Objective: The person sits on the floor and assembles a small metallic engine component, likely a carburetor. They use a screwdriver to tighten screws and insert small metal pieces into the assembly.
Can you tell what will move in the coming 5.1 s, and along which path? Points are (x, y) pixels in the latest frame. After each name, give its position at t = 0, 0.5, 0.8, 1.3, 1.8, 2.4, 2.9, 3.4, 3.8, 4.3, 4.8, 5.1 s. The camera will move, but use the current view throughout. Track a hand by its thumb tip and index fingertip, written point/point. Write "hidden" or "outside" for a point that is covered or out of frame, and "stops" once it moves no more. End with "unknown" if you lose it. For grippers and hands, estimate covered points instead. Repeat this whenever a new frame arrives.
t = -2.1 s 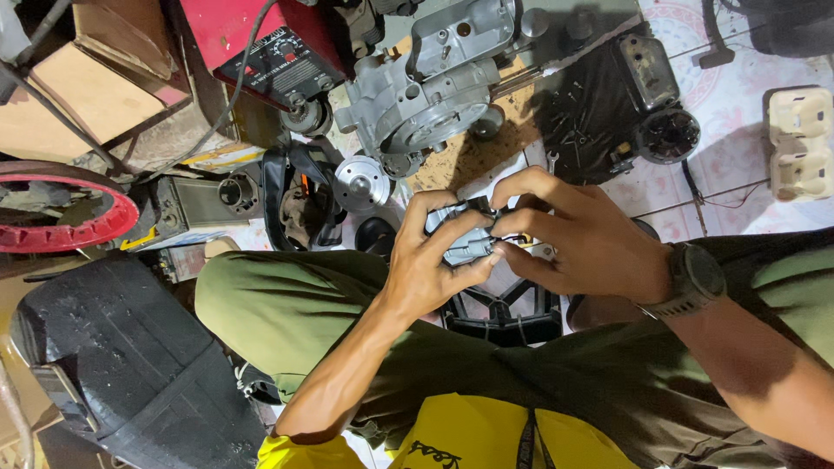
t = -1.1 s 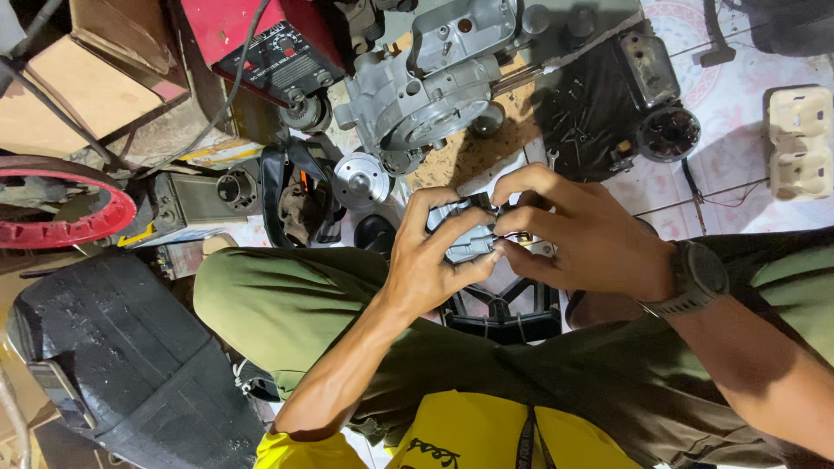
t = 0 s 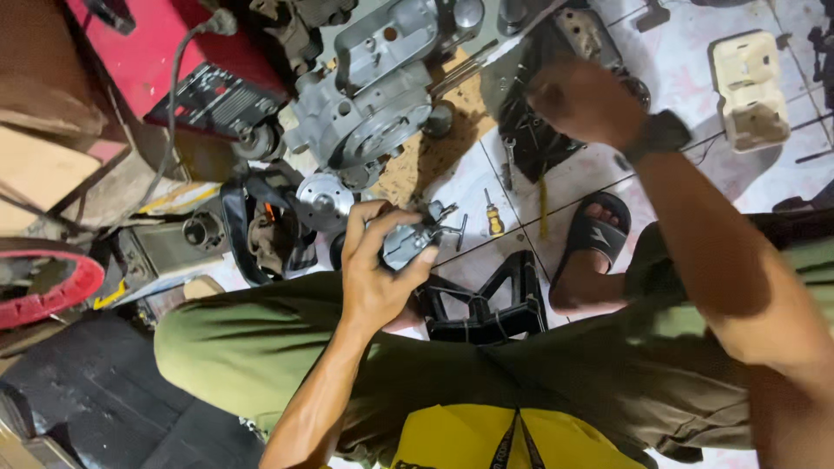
small gray metal carburetor: (412, 241) (421, 240) (420, 248) (404, 261) (400, 275) (399, 287) (393, 293) (396, 298) (401, 296) (406, 293) stops
small metal screw: hidden hidden hidden hidden (414, 249) (407, 276) (416, 287) (417, 295) (424, 292) stops
left hand: (433, 249)/(416, 220) (432, 253)/(413, 226) (433, 261)/(413, 232) (414, 279)/(400, 249) (392, 291)/(393, 257) (399, 302)/(398, 264) (410, 309)/(401, 267) (419, 311)/(408, 273) (416, 311)/(410, 271) stops
right hand: (532, 96)/(534, 102) (519, 156)/(520, 153) (524, 157)/(528, 159) (510, 117)/(512, 114) (431, 243)/(416, 234) (418, 281)/(405, 265) (436, 289)/(418, 269) (434, 290)/(423, 282) (439, 292)/(433, 277) (436, 292)/(433, 274) (447, 284)/(434, 276) (448, 285)/(432, 274)

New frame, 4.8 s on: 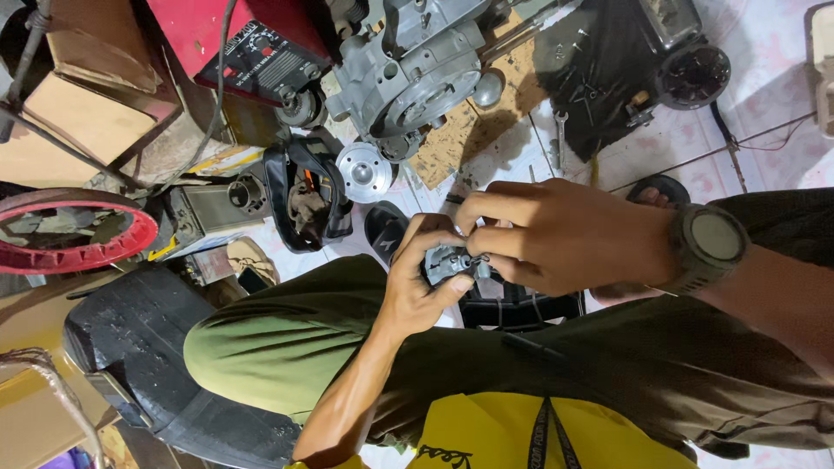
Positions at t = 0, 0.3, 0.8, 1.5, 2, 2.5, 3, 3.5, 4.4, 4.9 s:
small gray metal carburetor: (453, 264) (455, 263) (457, 264) (459, 266) (458, 263) (460, 264) (461, 266) (459, 266) (457, 268) (441, 251)
left hand: (466, 278)/(461, 240) (468, 279)/(462, 240) (471, 278)/(465, 240) (475, 279)/(467, 242) (474, 275)/(466, 239) (474, 276)/(468, 240) (474, 276)/(468, 240) (474, 278)/(468, 240) (471, 281)/(470, 245) (447, 266)/(440, 230)
right hand: (495, 256)/(482, 248) (496, 258)/(480, 246) (493, 269)/(488, 247) (500, 267)/(492, 252) (497, 262)/(491, 248) (500, 267)/(489, 250) (503, 261)/(488, 251) (502, 269)/(487, 249) (493, 273)/(489, 250) (512, 188)/(500, 181)

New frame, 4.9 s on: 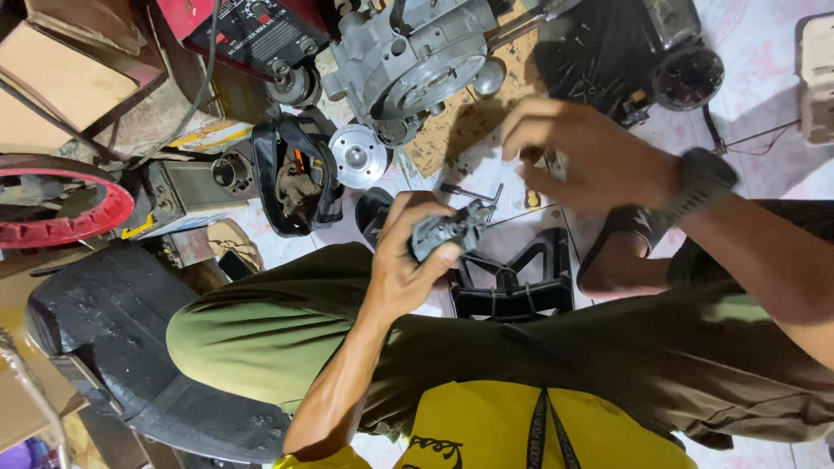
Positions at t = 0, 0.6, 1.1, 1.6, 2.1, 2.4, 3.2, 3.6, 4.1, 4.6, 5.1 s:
small gray metal carburetor: (447, 234) (417, 233) (413, 239) (428, 240) (425, 241) (424, 242) (428, 244) stops
yellow and black screwdriver: (530, 194) (534, 180) (538, 134) (509, 206) (496, 207) (493, 209) (502, 224) stops
left hand: (453, 250)/(447, 213) (432, 247)/(419, 210) (433, 251)/(420, 218) (446, 251)/(437, 219) (444, 254)/(436, 221) (444, 254)/(436, 222) (448, 257)/(441, 225) stops
right hand: (519, 174)/(506, 167) (529, 194)/(537, 193) (549, 158)/(533, 120) (539, 223)/(507, 198) (540, 226)/(501, 207) (533, 224)/(492, 211) (524, 246)/(484, 206) (520, 250)/(500, 214) (517, 253)/(490, 214) stops

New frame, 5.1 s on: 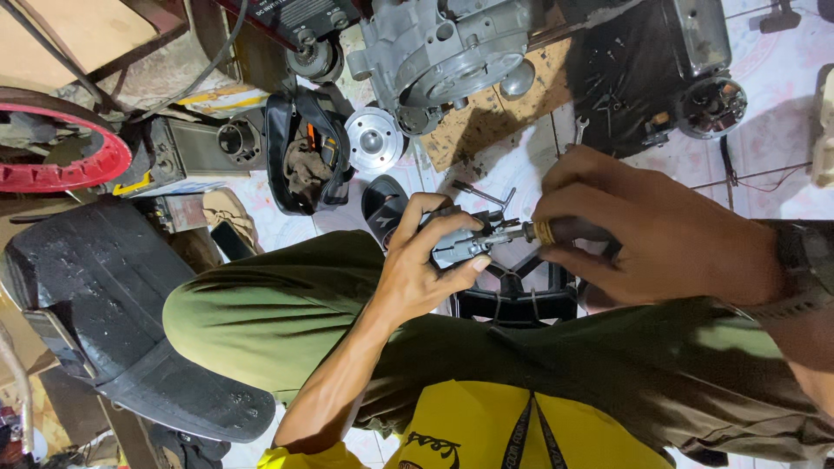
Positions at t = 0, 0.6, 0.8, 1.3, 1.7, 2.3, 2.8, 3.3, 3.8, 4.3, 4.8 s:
right hand: (556, 265)/(531, 211) (548, 260)/(541, 209) (555, 262)/(539, 217) (546, 251)/(530, 209) (545, 254)/(531, 208) (535, 254)/(533, 210) (548, 255)/(534, 219) (546, 255)/(534, 226) (541, 251)/(533, 216) (543, 257)/(534, 222) (541, 262)/(533, 222)

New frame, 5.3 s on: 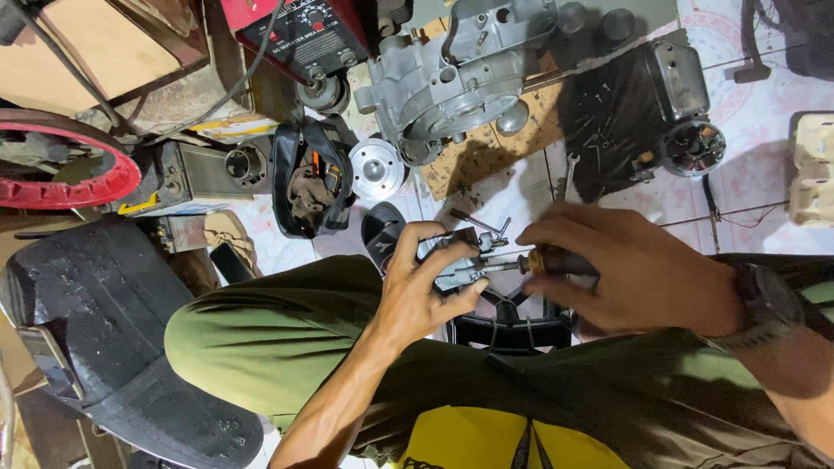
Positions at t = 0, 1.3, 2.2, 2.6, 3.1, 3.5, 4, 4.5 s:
small gray metal carburetor: (456, 261) (445, 251) (442, 246) (441, 246) (442, 244) (432, 234) (436, 238) (435, 243)
yellow and black screwdriver: (540, 261) (536, 257) (537, 249) (536, 247) (539, 245) (531, 246) (532, 242) (538, 238)
left hand: (481, 283)/(472, 251) (479, 275)/(465, 247) (474, 268)/(458, 248) (473, 271)/(449, 242) (471, 272)/(431, 222) (461, 258)/(433, 239) (473, 276)/(443, 241) (469, 277)/(418, 207)
right hand: (538, 283)/(524, 245) (532, 282)/(525, 247) (540, 267)/(532, 241) (541, 263)/(527, 236) (536, 278)/(528, 228) (536, 273)/(522, 231) (531, 260)/(532, 225) (539, 263)/(535, 225)

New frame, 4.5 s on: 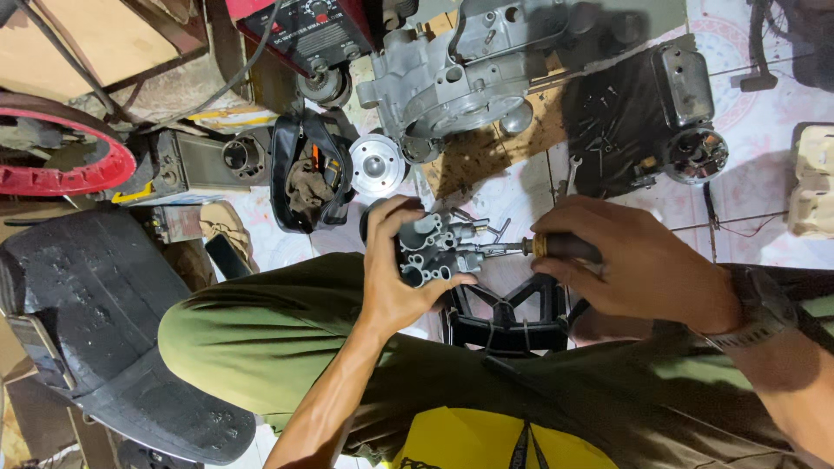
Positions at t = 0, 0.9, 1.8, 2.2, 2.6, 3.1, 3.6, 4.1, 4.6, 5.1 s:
yellow and black screwdriver: (541, 246) (535, 246) (519, 261) (520, 260) (518, 261) stops
left hand: (470, 283)/(420, 211) (435, 269)/(421, 218) (402, 231)/(417, 216) (406, 230)/(420, 216) (402, 230)/(418, 215) (395, 230)/(414, 215) (393, 230)/(414, 214) (395, 230)/(417, 214) (391, 228)/(415, 212) (388, 230)/(412, 214)
right hand: (541, 271)/(538, 232) (535, 270)/(534, 236) (524, 279)/(516, 248) (515, 283)/(514, 245) (519, 288)/(512, 242) (512, 286)/(506, 244) (524, 284)/(510, 249) (514, 287)/(510, 246) (511, 279)/(509, 244) (514, 283)/(503, 248)

